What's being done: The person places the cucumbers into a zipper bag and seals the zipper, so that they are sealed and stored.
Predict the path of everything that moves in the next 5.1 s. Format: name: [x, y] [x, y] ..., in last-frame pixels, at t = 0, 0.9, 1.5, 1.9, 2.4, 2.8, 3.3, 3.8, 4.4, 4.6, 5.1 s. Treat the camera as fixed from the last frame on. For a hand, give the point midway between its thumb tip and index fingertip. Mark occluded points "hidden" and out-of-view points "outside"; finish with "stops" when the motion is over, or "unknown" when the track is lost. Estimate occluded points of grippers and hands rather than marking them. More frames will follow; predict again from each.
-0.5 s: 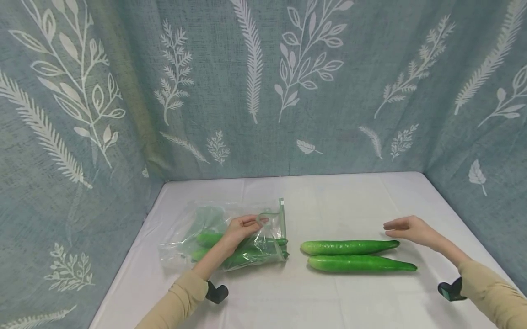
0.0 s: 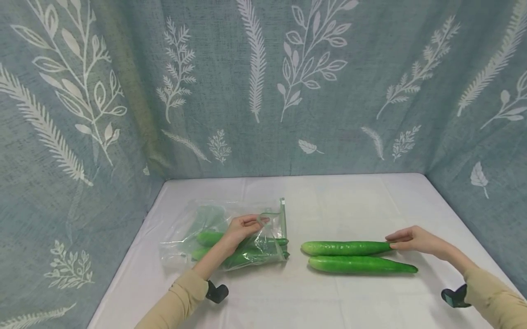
green cucumber: [349, 249] [350, 248] [348, 251] [346, 248] [347, 247] [348, 242] [345, 231] [338, 232] [324, 234] [321, 233] [306, 232]
right hand: [374, 241] [373, 245] [373, 243] [373, 238] [373, 237] [372, 234] [373, 228] [364, 227] [347, 225] [343, 223] [329, 221]

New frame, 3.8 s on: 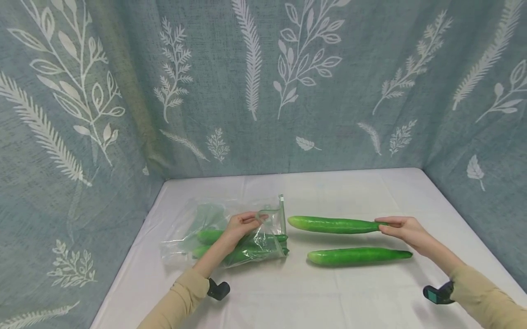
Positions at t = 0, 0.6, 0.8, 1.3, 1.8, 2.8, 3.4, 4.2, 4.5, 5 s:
green cucumber: [335, 225] [322, 226] [318, 225] [303, 224] [290, 225] [266, 227] [256, 228] [245, 227] stops
right hand: [362, 221] [346, 220] [341, 219] [328, 216] [314, 218] [291, 222] [279, 226] [266, 228] stops

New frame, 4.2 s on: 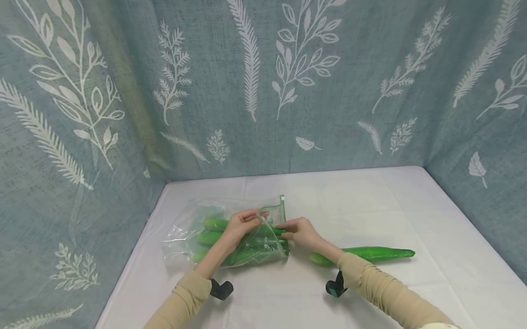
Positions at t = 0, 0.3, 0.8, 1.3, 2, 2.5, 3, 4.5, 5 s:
right hand: [268, 229] [266, 229] [267, 230] [271, 228] [275, 230] [283, 233] [301, 232] [382, 242] [386, 246]

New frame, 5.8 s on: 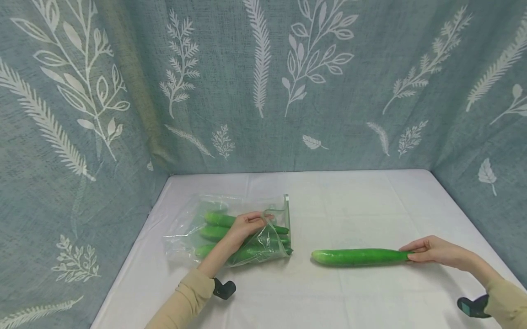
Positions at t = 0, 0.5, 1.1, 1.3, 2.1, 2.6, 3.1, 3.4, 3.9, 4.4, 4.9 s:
green cucumber: [363, 257] [363, 255] [363, 249] [364, 244] [360, 231] [347, 227] [337, 223] [330, 222] [314, 221] [299, 219] [286, 217]
right hand: [390, 251] [390, 248] [391, 242] [392, 240] [389, 233] [376, 229] [365, 224] [357, 222] [342, 220] [326, 219] [311, 219]

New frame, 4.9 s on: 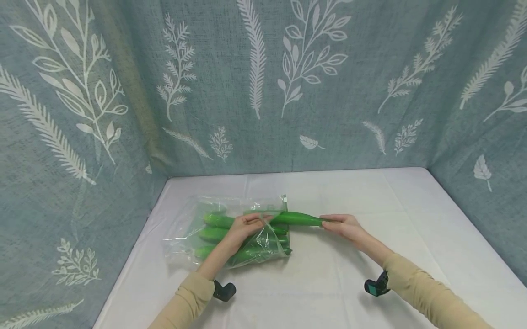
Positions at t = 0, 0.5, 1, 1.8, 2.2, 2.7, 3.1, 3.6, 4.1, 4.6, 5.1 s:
clear zipper bag: [230, 230] [230, 231] [231, 231] [231, 232] [231, 232] [231, 232] [232, 237] [232, 237] [232, 238] [249, 230] [283, 212]
green cucumber: [246, 225] [246, 225] [246, 225] [246, 225] [246, 225] [246, 225] [246, 225] [246, 225] [246, 225] [257, 222] [274, 217]
green cucumber: [284, 218] [270, 216] [258, 214] [251, 213] [251, 213] [253, 214] [253, 214] [253, 214] [253, 214] [260, 208] [266, 206]
green cucumber: [245, 238] [245, 238] [245, 238] [245, 238] [245, 238] [245, 238] [245, 238] [245, 238] [245, 238] [255, 236] [291, 221]
green cucumber: [244, 254] [244, 254] [244, 254] [244, 254] [244, 254] [244, 254] [244, 254] [244, 254] [244, 254] [258, 249] [310, 223]
left hand: [258, 218] [258, 218] [257, 218] [257, 218] [258, 220] [260, 219] [262, 212] [269, 194] [278, 196] [264, 179] [237, 147]
right hand: [310, 219] [294, 220] [282, 220] [274, 219] [276, 221] [285, 223] [290, 235] [281, 263] [273, 271] [298, 248] [339, 176]

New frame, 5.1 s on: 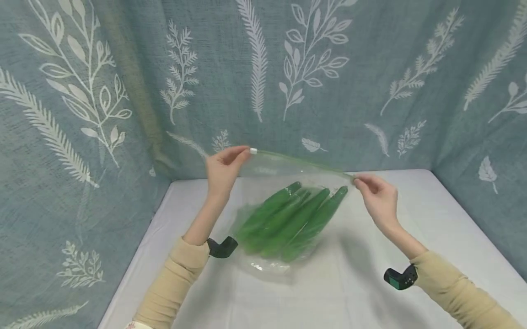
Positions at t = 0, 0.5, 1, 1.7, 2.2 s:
clear zipper bag: [286, 215] [296, 207] [303, 206] [300, 208] [279, 209]
left hand: [239, 150] [241, 148] [265, 153] [259, 157] [216, 149]
right hand: [341, 178] [362, 165] [277, 154] [287, 167] [335, 168]

